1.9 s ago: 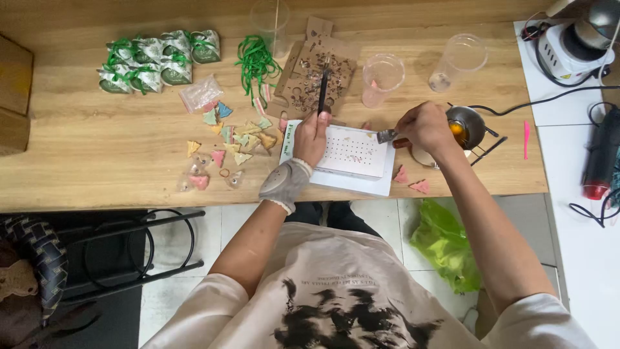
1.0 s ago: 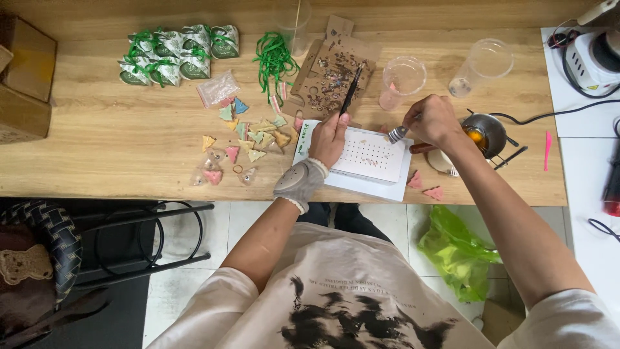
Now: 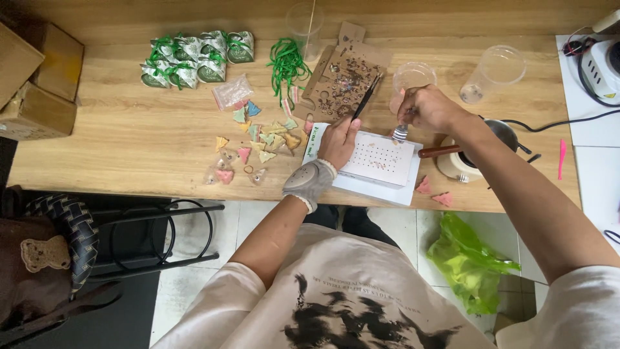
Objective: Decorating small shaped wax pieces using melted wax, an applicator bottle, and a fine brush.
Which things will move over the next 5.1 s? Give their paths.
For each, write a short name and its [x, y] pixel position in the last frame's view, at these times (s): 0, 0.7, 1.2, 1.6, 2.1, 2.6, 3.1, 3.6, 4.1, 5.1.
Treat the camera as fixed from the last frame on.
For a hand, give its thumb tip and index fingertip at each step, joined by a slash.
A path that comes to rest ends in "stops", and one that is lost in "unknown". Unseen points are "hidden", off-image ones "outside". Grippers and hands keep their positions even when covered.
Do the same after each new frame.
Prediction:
metal fork: [402, 129] [421, 131] [413, 140] [387, 141] [386, 138] [379, 138] [396, 154] [406, 154] [400, 171] [386, 161]
right hand: [410, 122]/[402, 119] [424, 126]/[422, 122] [423, 131]/[419, 129] [399, 138]/[393, 133] [399, 132]/[392, 128] [387, 131]/[385, 127] [410, 151]/[406, 148] [420, 148]/[417, 146] [409, 169]/[414, 165] [398, 158]/[396, 159]

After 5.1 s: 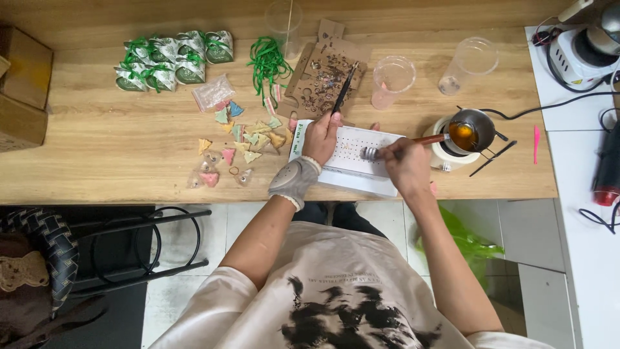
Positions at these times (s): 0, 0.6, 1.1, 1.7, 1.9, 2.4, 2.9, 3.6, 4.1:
metal fork: [375, 154] [370, 155] [371, 154] [403, 145] [377, 140] [350, 123] [340, 123] [339, 126] [370, 142]
black tweezers: [343, 91] [341, 91] [341, 91] [332, 89] [319, 89] [264, 132] [271, 136] [273, 149] [314, 119]
left hand: [337, 114]/[340, 119] [335, 114]/[337, 121] [334, 114]/[337, 118] [330, 113]/[336, 118] [319, 114]/[331, 117] [273, 154]/[287, 155] [279, 159]/[294, 160] [280, 171]/[295, 171] [309, 143]/[313, 149]
right hand: [387, 150]/[385, 152] [376, 152]/[381, 152] [377, 151]/[383, 152] [408, 141]/[416, 143] [381, 136]/[388, 138] [355, 117]/[354, 115] [352, 115]/[346, 117] [336, 122]/[334, 123] [379, 136]/[376, 132]

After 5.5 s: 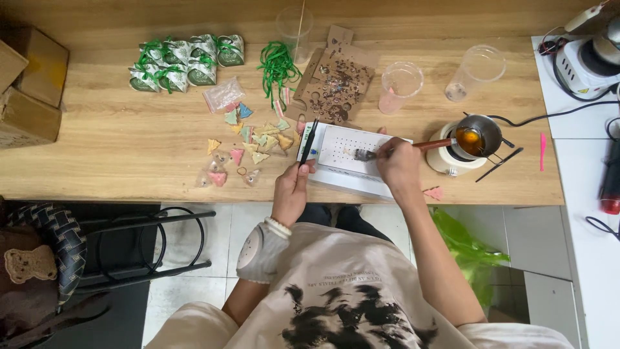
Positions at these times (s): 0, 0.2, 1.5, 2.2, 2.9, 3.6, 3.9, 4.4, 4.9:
metal fork: [371, 155] [360, 152] [360, 152] [440, 140] [516, 123] [509, 127] [508, 137] [408, 129] [350, 132]
black tweezers: [309, 142] [320, 136] [343, 122] [413, 70] [491, 92] [499, 84] [471, 62] [289, 121] [331, 144]
left hand: [305, 165]/[311, 166] [317, 156]/[324, 154] [338, 146]/[348, 139] [401, 99]/[412, 101] [473, 105]/[474, 115] [482, 99]/[488, 111] [452, 83]/[464, 95] [287, 142]/[300, 141] [324, 165]/[328, 156]
right hand: [382, 152]/[382, 152] [373, 144]/[371, 150] [367, 151]/[366, 154] [452, 145]/[451, 145] [530, 137]/[527, 131] [521, 138]/[517, 134] [526, 139]/[521, 138] [414, 126]/[416, 125] [354, 126]/[357, 121]

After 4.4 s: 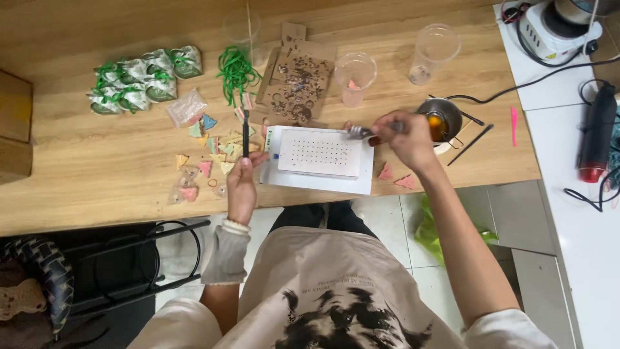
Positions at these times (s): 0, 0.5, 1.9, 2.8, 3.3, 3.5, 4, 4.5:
metal fork: [368, 132] [314, 139] [319, 160] [482, 117] [475, 117] [471, 116] [491, 116] [484, 148]
black tweezers: [245, 136] [293, 154] [292, 135] [456, 86] [436, 84] [432, 82] [442, 81] [326, 129]
left hand: [245, 158]/[260, 155] [287, 177]/[292, 166] [288, 158]/[299, 151] [440, 102]/[445, 104] [425, 98]/[438, 104] [424, 98]/[437, 104] [426, 97]/[440, 106] [315, 147]/[322, 147]
right hand: [374, 128]/[376, 127] [317, 133]/[318, 126] [327, 156]/[331, 158] [498, 117]/[501, 115] [490, 124]/[490, 123] [485, 121]/[485, 121] [494, 122]/[495, 121] [466, 180]/[479, 154]

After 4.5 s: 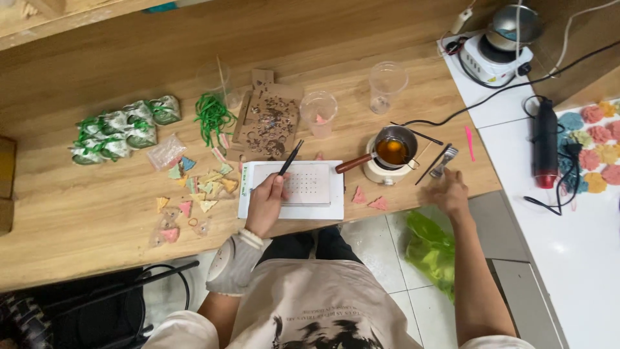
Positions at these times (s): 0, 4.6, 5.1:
black tweezers: [290, 159] [265, 203] [265, 203]

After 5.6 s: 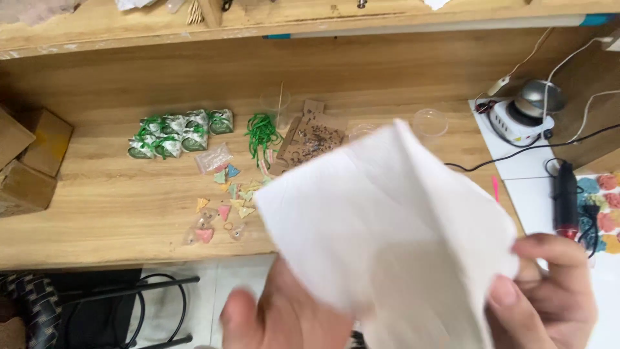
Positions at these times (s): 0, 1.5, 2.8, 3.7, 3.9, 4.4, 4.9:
white paper tissue: hidden [239, 263] [171, 174] stops

